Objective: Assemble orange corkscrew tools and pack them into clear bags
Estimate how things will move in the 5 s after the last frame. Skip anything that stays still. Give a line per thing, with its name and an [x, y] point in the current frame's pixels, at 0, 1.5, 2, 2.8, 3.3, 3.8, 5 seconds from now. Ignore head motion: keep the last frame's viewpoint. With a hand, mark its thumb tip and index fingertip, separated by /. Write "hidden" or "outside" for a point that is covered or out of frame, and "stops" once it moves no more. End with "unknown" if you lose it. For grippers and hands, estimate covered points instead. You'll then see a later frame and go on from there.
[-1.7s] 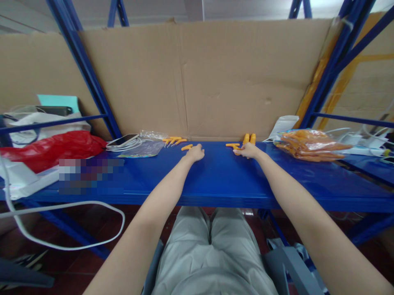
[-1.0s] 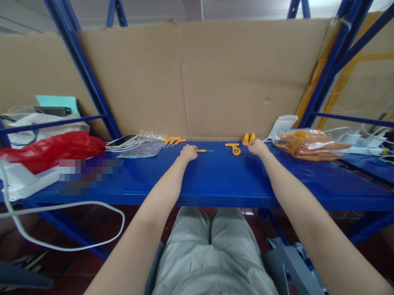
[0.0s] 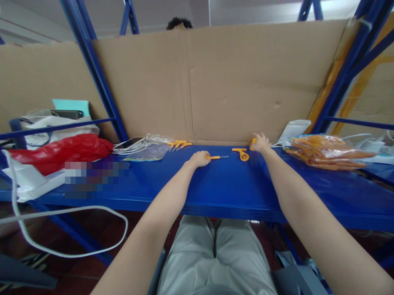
orange T-handle corkscrew: [213, 157] [213, 158] [213, 158] [213, 157] [213, 158] [213, 157] [219, 151]
orange plastic corkscrew sleeve: [254, 143] [274, 148] [273, 150] [264, 147] [260, 149] [252, 149] [238, 149]
left hand: [209, 159]/[209, 156] [209, 158]/[210, 156] [209, 158]/[209, 157] [209, 158]/[209, 157] [208, 160]/[210, 159] [208, 161]/[209, 158] [215, 156]/[217, 152]
right hand: [253, 144]/[253, 134] [267, 153]/[264, 151] [263, 153]/[264, 151] [260, 151]/[260, 151] [259, 156]/[260, 152] [252, 153]/[250, 146] [241, 152]/[233, 147]

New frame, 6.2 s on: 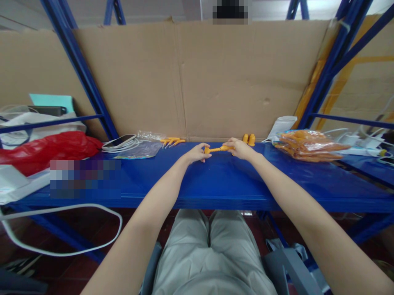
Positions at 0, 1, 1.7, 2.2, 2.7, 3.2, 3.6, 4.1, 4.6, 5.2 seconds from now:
right hand: [229, 149]/[220, 146] [225, 144]/[226, 141] [225, 147]/[225, 146] [224, 148]/[227, 148] [223, 145]/[227, 150] [224, 141]/[232, 151] [225, 148]/[227, 144] [226, 139]/[232, 151] [226, 142]/[230, 148] [225, 146]/[227, 148]

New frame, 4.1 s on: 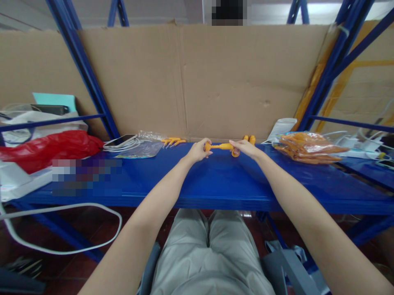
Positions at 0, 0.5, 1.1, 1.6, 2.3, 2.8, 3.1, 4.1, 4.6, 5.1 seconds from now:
left hand: [212, 154]/[211, 146] [212, 153]/[210, 145] [209, 155]/[210, 147] [209, 155]/[210, 147] [210, 150]/[208, 135] [209, 153]/[209, 140] [209, 153]/[209, 142] [201, 152]/[205, 149] [181, 152]/[175, 146] [180, 151]/[177, 146]
right hand: [226, 140]/[232, 152] [226, 143]/[230, 149] [225, 147]/[227, 149] [226, 150]/[226, 149] [226, 143]/[228, 143] [228, 149]/[226, 144] [226, 150]/[224, 147] [227, 150]/[225, 152] stops

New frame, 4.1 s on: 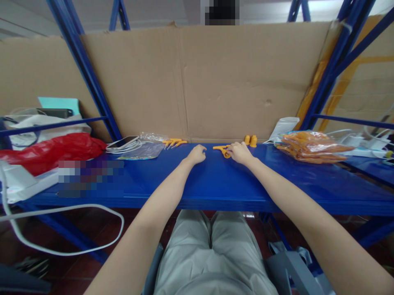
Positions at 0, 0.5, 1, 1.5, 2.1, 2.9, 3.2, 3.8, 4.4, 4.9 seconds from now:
orange T-handle corkscrew: [180, 143] [180, 143] [180, 143] [180, 143] [181, 143] [197, 147] [198, 147] [206, 149] [211, 155] [212, 156]
orange T-handle corkscrew: [174, 142] [174, 142] [174, 142] [174, 142] [175, 142] [179, 149] [179, 149] [182, 147] stops
left hand: [203, 153]/[206, 150] [182, 152]/[177, 147] [182, 152]/[179, 146] [185, 152]/[180, 145] [184, 153]/[182, 147] [192, 151]/[195, 152] [191, 152]/[194, 150] [202, 155]/[211, 154] [205, 156]/[211, 153] [206, 158]/[209, 155]
right hand: [228, 150]/[227, 153] [228, 152]/[227, 153] [229, 151]/[226, 152] [229, 151]/[226, 152] [229, 151]/[226, 153] [229, 152]/[226, 153] [229, 152]/[226, 153] [230, 151]/[227, 153] [230, 150]/[227, 152] [248, 139]/[247, 137]

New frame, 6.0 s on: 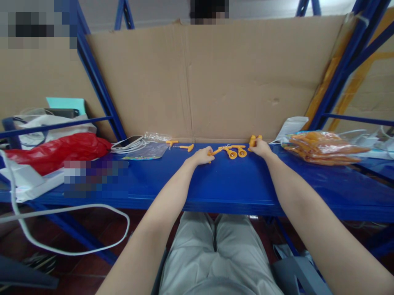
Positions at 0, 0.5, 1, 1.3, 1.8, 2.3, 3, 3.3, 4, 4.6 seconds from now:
orange plastic corkscrew sleeve: [252, 143] [253, 145] [254, 147] [246, 143] [239, 146] [236, 146] [230, 147] stops
left hand: [211, 158]/[212, 154] [211, 159]/[213, 154] [210, 157]/[212, 153] [209, 155]/[211, 150] [209, 155]/[211, 150] [207, 154]/[209, 149] [210, 153]/[212, 147] stops

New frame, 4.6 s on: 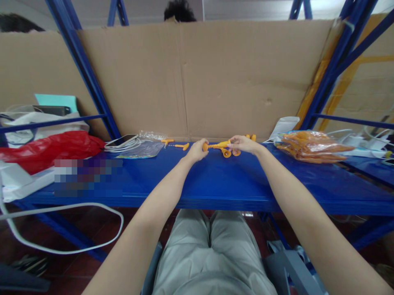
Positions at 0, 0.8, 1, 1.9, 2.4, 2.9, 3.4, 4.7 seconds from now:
orange plastic corkscrew sleeve: [224, 144] [225, 145] [224, 145] [224, 144] [223, 147] [223, 146] [223, 147] [219, 155]
right hand: [223, 144]/[226, 144] [223, 147]/[227, 144] [223, 145]/[228, 147] [224, 137]/[228, 150] [222, 146]/[225, 148] [223, 148]/[225, 145] [222, 143]/[228, 151] [228, 148]/[230, 152]

